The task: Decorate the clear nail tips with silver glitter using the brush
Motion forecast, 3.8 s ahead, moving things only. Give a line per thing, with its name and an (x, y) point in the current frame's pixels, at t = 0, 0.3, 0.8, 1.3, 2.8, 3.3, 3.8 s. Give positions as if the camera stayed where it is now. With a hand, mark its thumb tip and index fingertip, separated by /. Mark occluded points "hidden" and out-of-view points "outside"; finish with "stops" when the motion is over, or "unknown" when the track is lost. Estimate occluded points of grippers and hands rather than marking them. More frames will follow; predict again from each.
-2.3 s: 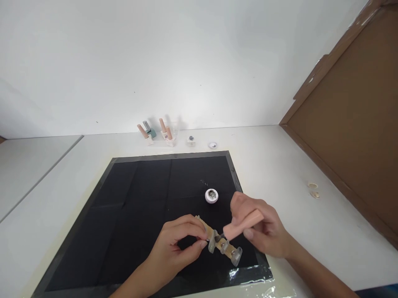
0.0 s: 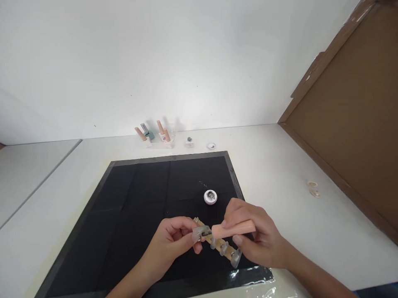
peach-handled nail polish brush: (232, 228) (232, 232) (236, 219) (227, 231) (229, 241) (235, 230) (237, 226)
clear nail tip on small holder: (199, 233) (200, 234) (200, 235) (201, 236) (203, 238) (204, 242) (207, 242)
right hand: (233, 230)/(225, 229) (234, 231)/(225, 232) (236, 224)/(228, 229) (230, 233)/(222, 230) (231, 240)/(222, 242) (232, 234)/(225, 237) (232, 233)/(226, 237)

